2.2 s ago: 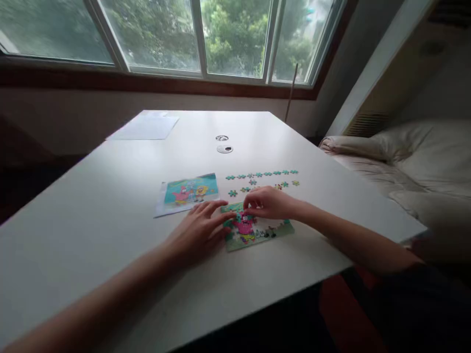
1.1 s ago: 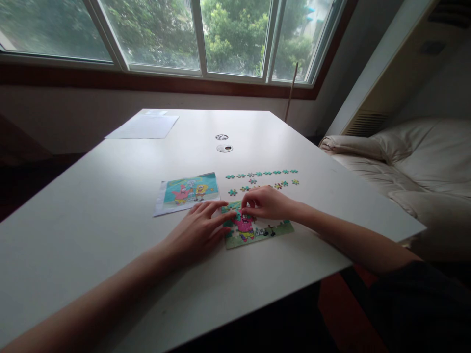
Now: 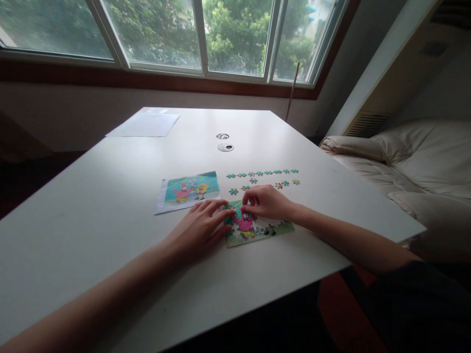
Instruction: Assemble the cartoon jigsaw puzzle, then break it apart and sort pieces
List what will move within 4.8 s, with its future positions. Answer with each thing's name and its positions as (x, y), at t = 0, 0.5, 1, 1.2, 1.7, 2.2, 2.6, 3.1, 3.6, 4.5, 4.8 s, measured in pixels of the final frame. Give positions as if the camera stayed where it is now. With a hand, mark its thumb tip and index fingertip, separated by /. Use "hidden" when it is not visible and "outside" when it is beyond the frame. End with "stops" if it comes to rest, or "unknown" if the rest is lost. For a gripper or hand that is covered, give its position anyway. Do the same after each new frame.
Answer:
teal puzzle piece with pink patch: (254, 180) (254, 180) (254, 180) (253, 179) (253, 178) (258, 217) stops
left hand: (228, 225)/(236, 213) (229, 225)/(237, 213) (229, 224)/(236, 213) (230, 224)/(236, 213) (230, 226)/(241, 213) (231, 226)/(235, 206) (235, 231)/(233, 202) unknown
right hand: (243, 209)/(246, 207) (245, 203)/(248, 202) (258, 180)/(258, 178) (257, 183)/(256, 179) (254, 181)/(257, 179) (261, 221)/(261, 217) (262, 223)/(260, 220) (261, 224)/(260, 222) (260, 227)/(258, 226) (262, 226)/(258, 225) (264, 220)/(261, 220)

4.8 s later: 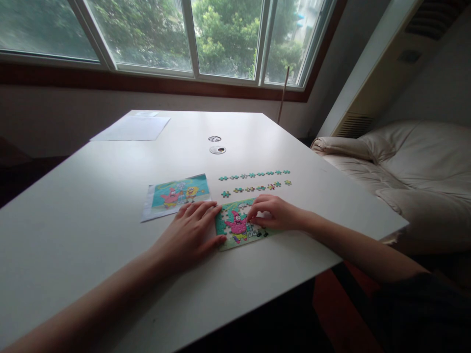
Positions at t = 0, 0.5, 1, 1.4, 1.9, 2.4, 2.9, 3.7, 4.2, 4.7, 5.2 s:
cartoon jigsaw puzzle board: (249, 224) (249, 224) (249, 224) (249, 226) (249, 228) (247, 230) (243, 233) stops
teal and white puzzle piece: (244, 176) (244, 176) (244, 176) (244, 176) (244, 176) (244, 176) (244, 176) (244, 176) (244, 176) (243, 190) (237, 214)
left hand: (224, 236)/(224, 208) (218, 233)/(222, 217) (214, 242)/(222, 237) (212, 244)/(221, 240) (211, 245)/(221, 241) (216, 240)/(227, 225) (218, 243)/(231, 222) stops
right hand: (253, 223)/(250, 223) (261, 206)/(256, 205) (261, 207)/(256, 206) (261, 206)/(256, 208) (260, 207)/(255, 208) (259, 209)/(254, 210) (258, 212)/(251, 213) (255, 182)/(254, 182) (246, 180)/(245, 176) (245, 193)/(244, 188) (240, 217)/(238, 214)

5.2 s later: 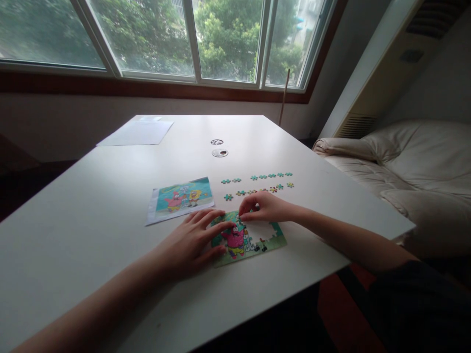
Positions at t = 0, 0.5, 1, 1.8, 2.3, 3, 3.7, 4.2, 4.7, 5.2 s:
pale teal puzzle piece: (237, 180) (237, 180) (237, 180) (236, 180) (237, 183) (247, 216) stops
right hand: (243, 221)/(241, 218) (243, 221)/(240, 220) (241, 224)/(238, 216) (239, 184)/(238, 180) (240, 187)/(237, 182) (252, 218)/(243, 214) (248, 217)/(248, 215) (250, 214)/(250, 212) (250, 221)/(248, 219) (251, 221)/(249, 219)

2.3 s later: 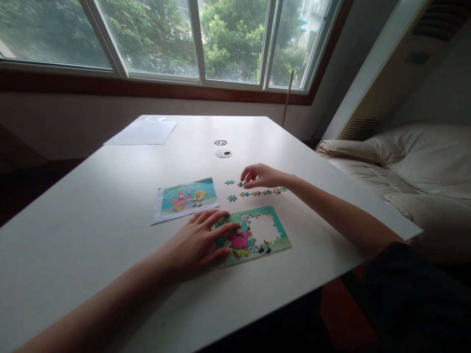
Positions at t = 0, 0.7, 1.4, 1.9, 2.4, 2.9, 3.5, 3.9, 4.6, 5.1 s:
pale teal puzzle piece: (241, 184) (252, 217) stops
right hand: (245, 188)/(242, 183) (257, 219)/(248, 216) (253, 219)/(253, 217) (254, 215)/(255, 214) (255, 222)/(253, 221) (256, 222)/(254, 221) (257, 222)/(255, 221) (257, 223)/(254, 221) (257, 223)/(254, 220) (258, 219)/(255, 218)

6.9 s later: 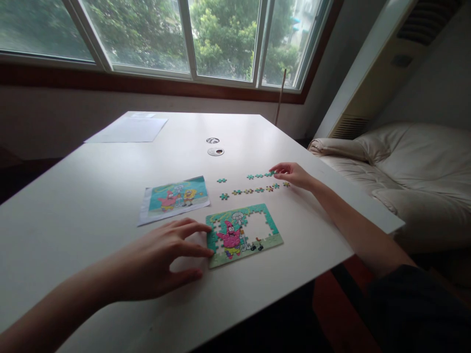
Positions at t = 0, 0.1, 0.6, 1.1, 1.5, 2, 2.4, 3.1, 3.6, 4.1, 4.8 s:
cartoon jigsaw puzzle board: (244, 234) (245, 234) (255, 230) stops
teal puzzle piece: (274, 174) (264, 179) (234, 216) (231, 222) (231, 221) (282, 169) (285, 171) (280, 170) (232, 221) (232, 223) (232, 225)
left hand: (195, 271)/(214, 257) (196, 270)/(215, 256) (211, 277)/(233, 253) stops
right hand: (274, 177)/(270, 173) (266, 183)/(262, 180) (238, 217)/(236, 217) (236, 224)/(234, 224) (236, 221)/(236, 222) (285, 169)/(284, 170) (287, 171)/(287, 173) (281, 169)/(282, 171) (233, 219)/(235, 220) (236, 220)/(239, 221) (234, 226)/(234, 222)

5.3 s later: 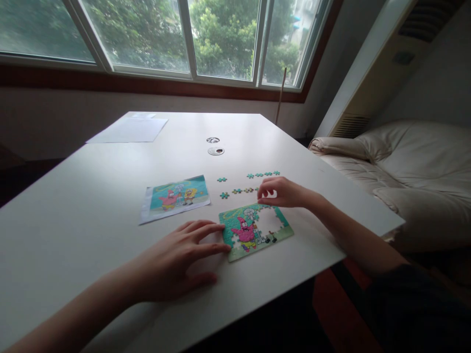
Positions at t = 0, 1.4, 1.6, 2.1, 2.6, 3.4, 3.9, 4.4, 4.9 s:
right hand: (261, 203)/(262, 203) (269, 208)/(269, 202) (268, 207)/(269, 202) (287, 178)/(287, 177) (290, 175)/(287, 175) (287, 176)/(279, 174) (287, 176)/(279, 173) (281, 177)/(280, 174) (281, 174)/(282, 173)

